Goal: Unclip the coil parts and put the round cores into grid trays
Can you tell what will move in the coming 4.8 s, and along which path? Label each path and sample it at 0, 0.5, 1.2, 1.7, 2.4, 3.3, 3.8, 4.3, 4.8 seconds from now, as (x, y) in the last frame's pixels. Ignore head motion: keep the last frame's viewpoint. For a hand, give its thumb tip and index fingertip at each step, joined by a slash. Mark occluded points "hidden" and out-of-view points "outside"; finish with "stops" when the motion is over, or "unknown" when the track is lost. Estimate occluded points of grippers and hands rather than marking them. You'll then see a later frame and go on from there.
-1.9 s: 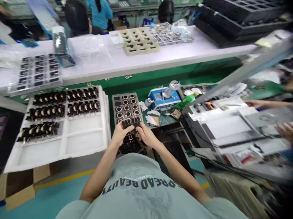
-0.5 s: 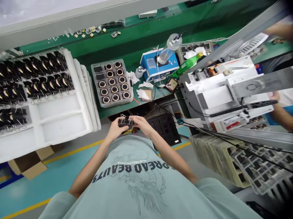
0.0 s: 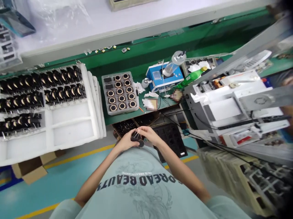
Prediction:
round gold-rimmed core: (140, 143) (128, 140) (157, 123) (157, 121) (110, 90) (109, 92) (109, 92) (109, 92) hidden
round gold-rimmed core: (135, 137) (120, 139) (145, 123) (145, 123) (112, 133) (97, 114) (109, 88) (104, 87) (91, 88)
left hand: (137, 144)/(137, 130) (127, 140)/(125, 135) (145, 119)/(146, 119) (145, 119)/(145, 119) (117, 131)/(118, 130) (92, 113)/(93, 112) (34, 123)/(26, 122) (28, 125)/(27, 128) (22, 130)/(25, 132)
right hand: (136, 130)/(134, 131) (130, 128)/(130, 125) (157, 123)/(158, 122) (157, 118)/(156, 118) (108, 90)/(107, 91) (102, 105)/(103, 103) (109, 85)/(109, 85) (104, 88)/(104, 88) (83, 86)/(87, 87)

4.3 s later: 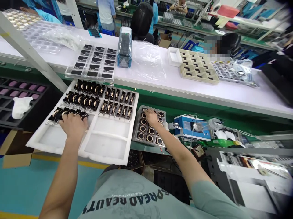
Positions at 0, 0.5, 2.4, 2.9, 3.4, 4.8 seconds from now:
clear plastic grid tray: (94, 62) (94, 62) hidden (155, 120) stops
round gold-rimmed core: hidden hidden (148, 155) (172, 156) (180, 160) (165, 169)
round gold-rimmed core: hidden hidden (146, 162) (166, 153) (171, 157) (159, 162)
left hand: (86, 117)/(81, 118) (81, 120)/(79, 122) (151, 163)/(148, 160) (175, 161)/(170, 160) (184, 165)/(173, 155) (166, 173)/(160, 159)
right hand: (146, 112)/(144, 111) (138, 106)/(138, 108) unknown

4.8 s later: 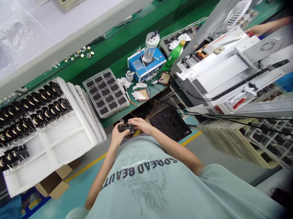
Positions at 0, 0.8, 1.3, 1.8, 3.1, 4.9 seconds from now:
round gold-rimmed core: (130, 128) (132, 142) (140, 124) (157, 110) (120, 106) (118, 105)
round gold-rimmed core: (122, 128) (125, 136) (136, 129) (143, 111) (121, 127) (120, 100)
left hand: (130, 130)/(124, 123) (130, 142)/(127, 133) (137, 126)/(138, 124) (141, 106)/(144, 107) (120, 128)/(120, 124) (25, 160)/(21, 163)
right hand: (130, 121)/(128, 122) (123, 127)/(123, 128) (138, 127)/(138, 122) (157, 111)/(155, 108) (119, 108)/(121, 108) (117, 103)/(117, 102)

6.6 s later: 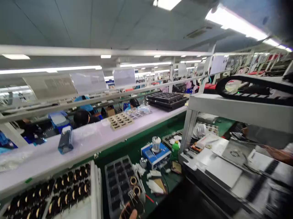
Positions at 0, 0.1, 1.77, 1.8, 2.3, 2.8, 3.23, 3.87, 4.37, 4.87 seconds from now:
round gold-rimmed core: hidden (143, 208) outside outside outside outside (169, 201) (138, 176) (136, 176) (136, 175)
round gold-rimmed core: hidden (133, 213) outside outside outside outside outside outside outside (141, 197)

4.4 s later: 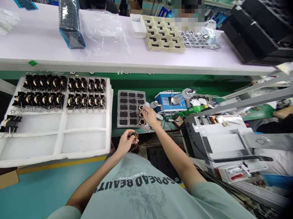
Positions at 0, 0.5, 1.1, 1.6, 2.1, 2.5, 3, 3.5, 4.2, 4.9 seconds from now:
round gold-rimmed core: (134, 136) (142, 123) (142, 101) (140, 101) (142, 100) stops
round gold-rimmed core: (10, 123) (10, 123) (8, 120) (62, 125) (94, 134) (114, 128) (140, 135) (145, 139) (140, 147) (144, 152)
round gold-rimmed core: (101, 102) (101, 102) (101, 102) (101, 102) (103, 103) (128, 121) (147, 137) (153, 140) (149, 151) (150, 161)
left hand: (136, 135)/(135, 132) (122, 135)/(121, 127) (20, 123)/(6, 124) (64, 123)/(60, 122) (100, 129)/(98, 129) (121, 128)/(117, 122) (147, 135)/(140, 129) (151, 139)/(145, 136) (145, 151)/(142, 143) (146, 161)/(144, 149)
right hand: (142, 112)/(141, 110) (142, 123)/(142, 122) (142, 100)/(140, 100) (141, 103)/(139, 102) (99, 103)/(105, 108) (132, 119)/(131, 124) (148, 147)/(147, 148) (144, 153)/(144, 160) (149, 142)/(144, 141) (147, 143)/(144, 144)

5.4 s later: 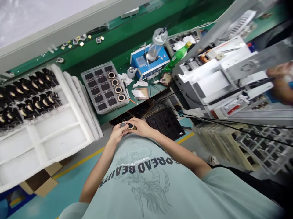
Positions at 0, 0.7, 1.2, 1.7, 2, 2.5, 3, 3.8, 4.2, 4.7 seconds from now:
round gold-rimmed core: (123, 126) (143, 107) (137, 117) (110, 136) (103, 134) (99, 124) (107, 103) (110, 107) (107, 108) (107, 108)
round gold-rimmed core: (131, 126) (169, 102) (149, 99) (121, 84) (107, 76) (105, 76) stops
pair of cores with binder clips: hidden hidden hidden hidden (38, 108) (38, 108) (38, 108) (38, 108) (88, 127) (108, 121)
left hand: (130, 125)/(128, 123) (142, 104)/(143, 104) (135, 110)/(138, 113) (114, 136)/(112, 132) (106, 135)/(107, 129) (100, 123)/(100, 117) (83, 110)/(77, 104) (45, 104)/(48, 106) (88, 126)/(94, 122) (109, 124)/(107, 119)
right hand: (130, 130)/(125, 121) (173, 101)/(168, 99) (148, 99)/(146, 100) unknown

